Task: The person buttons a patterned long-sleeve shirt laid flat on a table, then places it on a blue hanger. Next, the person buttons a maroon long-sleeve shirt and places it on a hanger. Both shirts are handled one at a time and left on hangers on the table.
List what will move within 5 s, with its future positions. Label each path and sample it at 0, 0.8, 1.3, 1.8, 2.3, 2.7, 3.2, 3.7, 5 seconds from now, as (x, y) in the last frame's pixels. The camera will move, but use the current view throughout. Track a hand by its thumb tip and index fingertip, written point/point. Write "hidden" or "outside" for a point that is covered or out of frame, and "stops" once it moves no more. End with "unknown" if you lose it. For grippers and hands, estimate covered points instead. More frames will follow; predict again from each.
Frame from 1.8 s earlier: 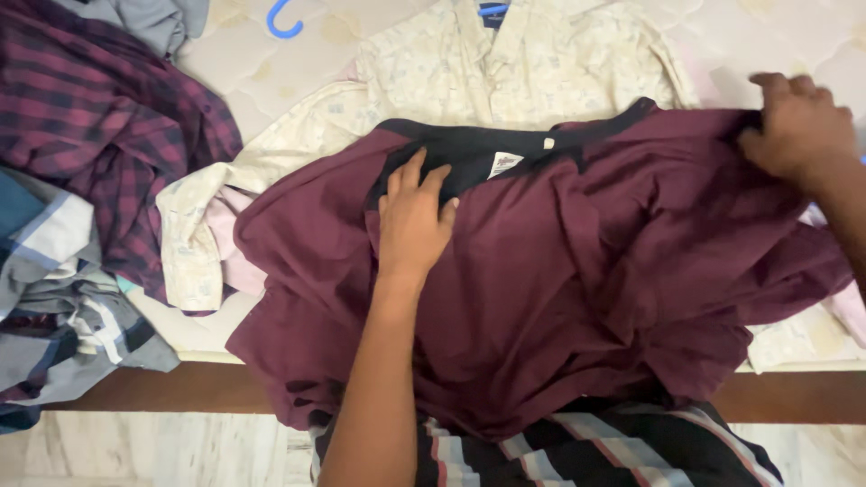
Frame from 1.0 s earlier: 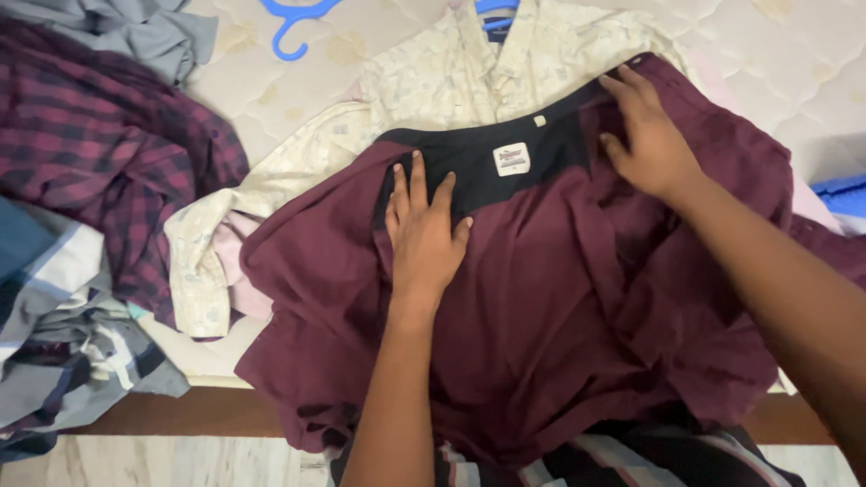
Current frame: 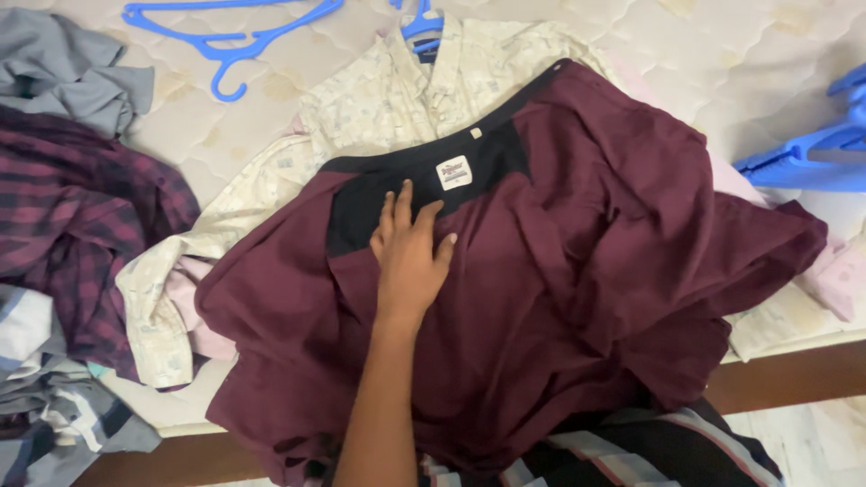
maroon long-sleeve shirt: (487, 277) (466, 293) (491, 288) (474, 300) (474, 316) (472, 323) (472, 324) (473, 317) (472, 252)
blue plastic hanger: hidden (448, 148) (427, 179) (431, 183) (437, 200) (447, 199) (454, 191) (453, 186) (437, 82)
left hand: (454, 239)/(439, 203) (381, 219)/(379, 218) (362, 228)/(346, 231) (382, 228)/(372, 234) (332, 229)/(291, 207) (317, 243)/(297, 247) (390, 254)/(351, 227) (380, 294)/(340, 235) (413, 264)/(369, 233)
right hand: (813, 192)/(816, 174) (634, 75)/(633, 71) (613, 109)/(628, 110) (546, 195)/(541, 186) (485, 235)/(480, 224) (488, 236)/(487, 222) (488, 234)/(490, 221) (479, 234)/(495, 223) (458, 129)/(477, 105)

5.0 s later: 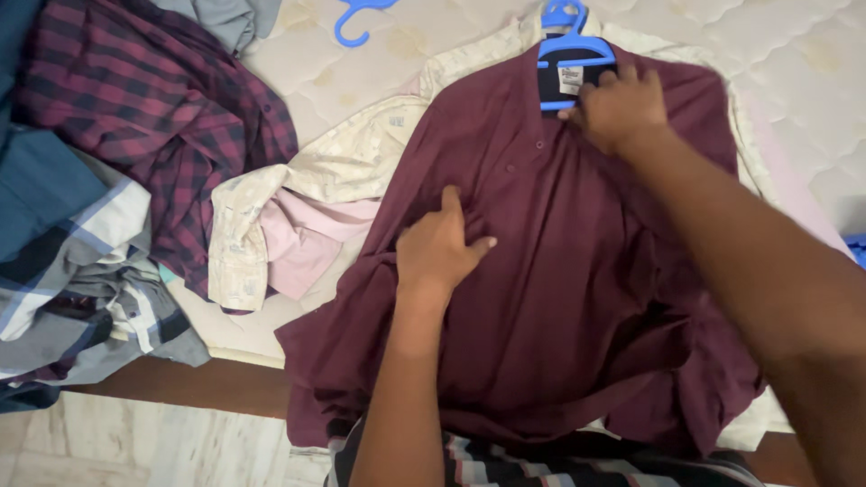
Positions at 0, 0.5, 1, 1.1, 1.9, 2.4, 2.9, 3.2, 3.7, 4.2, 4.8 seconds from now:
maroon long-sleeve shirt: (541, 243) (546, 250) (559, 244) (561, 240) (573, 265) (555, 256) (573, 256) (590, 254) (578, 252) (575, 254) (583, 247)
blue plastic hanger: (572, 60) (582, 112) stops
left hand: (490, 240)/(453, 197) (511, 238)/(497, 197) (542, 298)/(523, 242) (515, 314)/(498, 265) (630, 442)/(614, 423) (643, 318)/(641, 311) (635, 298)/(633, 291) (623, 267)/(610, 237) (629, 278)/(619, 237) (585, 303)/(590, 230) (592, 300)/(590, 234)
right hand: (563, 114)/(589, 94) (526, 316)/(533, 285) (556, 262)/(548, 253) (564, 249)/(558, 241) (637, 229)/(643, 218) (692, 268)/(766, 205) (715, 260)/(743, 256) (602, 302)/(613, 294) (630, 301)/(653, 294) (704, 296)/(712, 281) outside

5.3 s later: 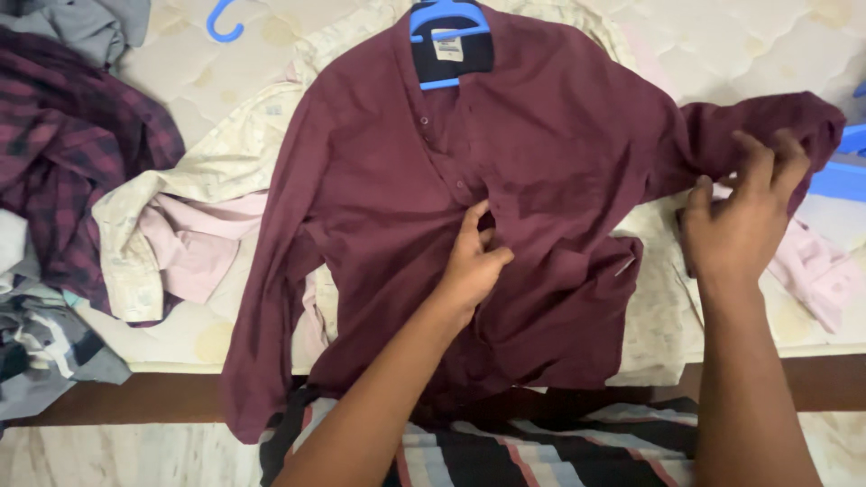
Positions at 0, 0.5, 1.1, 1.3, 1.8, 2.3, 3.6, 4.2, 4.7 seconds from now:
maroon long-sleeve shirt: (474, 203) (476, 210) (469, 213) (468, 211) (466, 210) (455, 208) (449, 244) (467, 201) (479, 227)
left hand: (509, 253)/(490, 200) (501, 246)/(478, 189) (517, 262)/(518, 238) (527, 301)/(535, 278) (481, 291)/(530, 264) (391, 276)/(367, 258) (495, 339)/(496, 313) (519, 408)/(515, 392) (503, 314)/(491, 294)
right hand: (703, 187)/(731, 147) (536, 287)/(546, 236) (545, 269)/(555, 238) (547, 264)/(557, 234) (554, 266)/(563, 229) (587, 263)/(626, 230) (616, 339)/(614, 326) (542, 417)/(542, 381) (533, 304)/(538, 287)

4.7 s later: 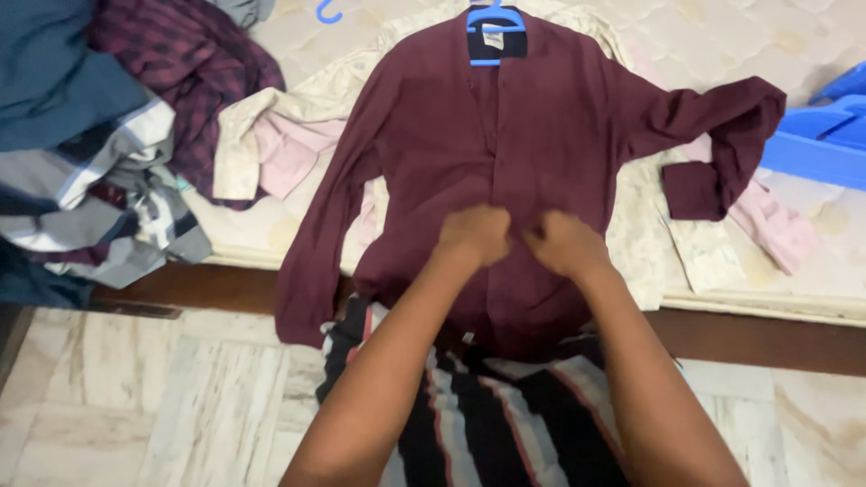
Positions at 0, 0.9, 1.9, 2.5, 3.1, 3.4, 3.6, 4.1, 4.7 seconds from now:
left hand: (504, 241)/(496, 231) (484, 67)/(482, 71) (497, 175)/(494, 160) (495, 177)/(480, 161) (483, 140)/(484, 129) (484, 143)/(484, 134) (480, 142)/(481, 133) (480, 139)/(476, 124) (471, 137)/(475, 127)
right hand: (527, 236)/(532, 230) (489, 208)/(498, 195) (493, 214)/(500, 198) (511, 237)/(526, 237) (513, 169)/(522, 190) (491, 146)/(502, 140) (486, 158)/(497, 158) (484, 153)/(480, 144) (513, 143)/(516, 143)

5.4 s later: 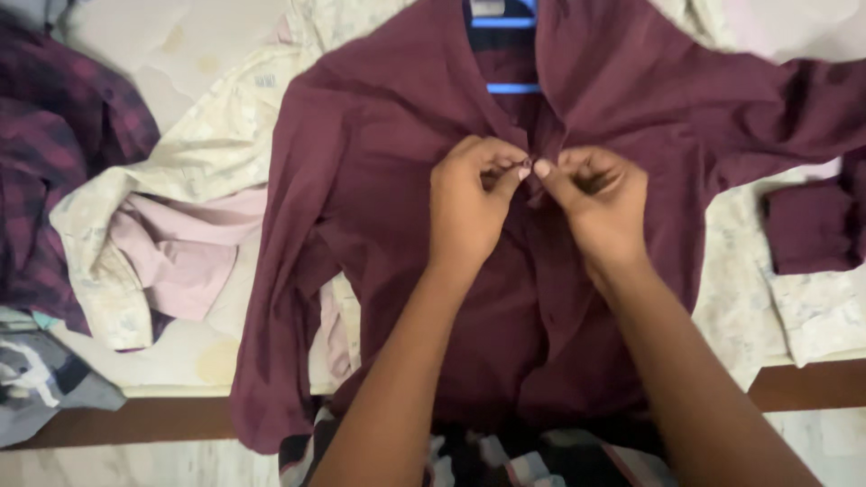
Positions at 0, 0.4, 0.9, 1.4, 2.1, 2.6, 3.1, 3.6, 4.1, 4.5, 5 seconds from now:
maroon long-sleeve shirt: (521, 216) (515, 223) (519, 230) (519, 232) (520, 241) (515, 239) (517, 243) (511, 242) (511, 242) (515, 238) (519, 223)
left hand: (524, 168)/(520, 156) (517, 166)/(519, 154) (517, 164)/(518, 157) (516, 167)/(516, 161) (519, 169)/(520, 156) (512, 175)/(523, 131) (507, 177)/(516, 165) (510, 166)/(515, 158) (506, 173)/(516, 162) (507, 172)/(514, 164) (479, 135)/(475, 119)
right hand: (542, 168)/(549, 169) (535, 166)/(534, 161) (535, 170)/(536, 168) (531, 173)/(533, 171) (528, 172)/(538, 168) (525, 175)/(541, 176) (532, 181)/(539, 178) (536, 179)/(541, 180) (534, 184)/(536, 184) (533, 189)/(535, 187) (536, 124)/(548, 105)

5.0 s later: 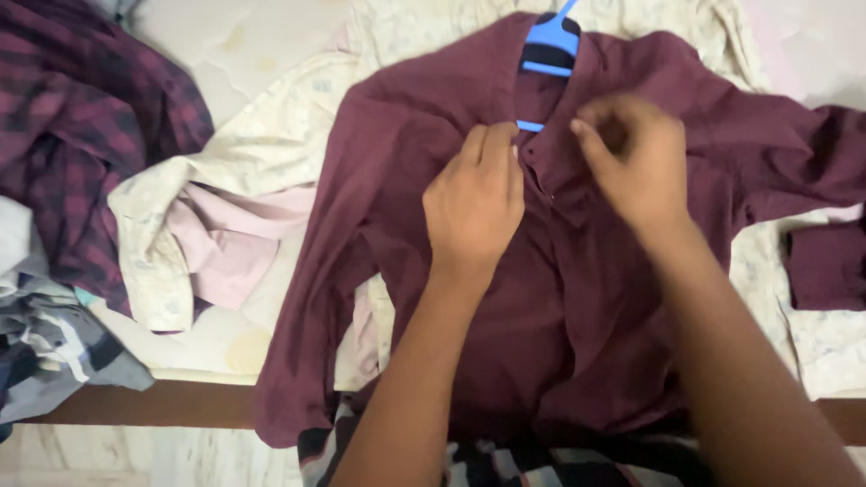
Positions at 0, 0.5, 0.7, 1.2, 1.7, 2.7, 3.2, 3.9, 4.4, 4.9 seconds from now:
maroon long-sleeve shirt: (541, 237) (559, 209) (555, 206) (546, 219) (539, 225) (535, 245) (536, 242) (534, 253) (528, 262) (528, 261)
blue plastic hanger: (548, 65) outside outside outside hidden hidden hidden hidden hidden hidden
left hand: (512, 148)/(511, 132) (539, 171)/(528, 169) (542, 190)/(532, 186) (532, 199)/(524, 186) (532, 208)/(531, 188) (542, 210)/(542, 203) (543, 202)/(545, 193) (550, 204)/(553, 196) (553, 205)/(570, 189) (557, 208)/(552, 206)
right hand: (564, 141)/(578, 124) (579, 62)/(590, 31) (577, 172)/(585, 162) (556, 229)/(580, 208) (566, 210)/(576, 212) (556, 209)/(560, 205) (560, 206)/(558, 197) (554, 210)/(561, 202) (562, 213)/(567, 210) (570, 212)/(576, 213)

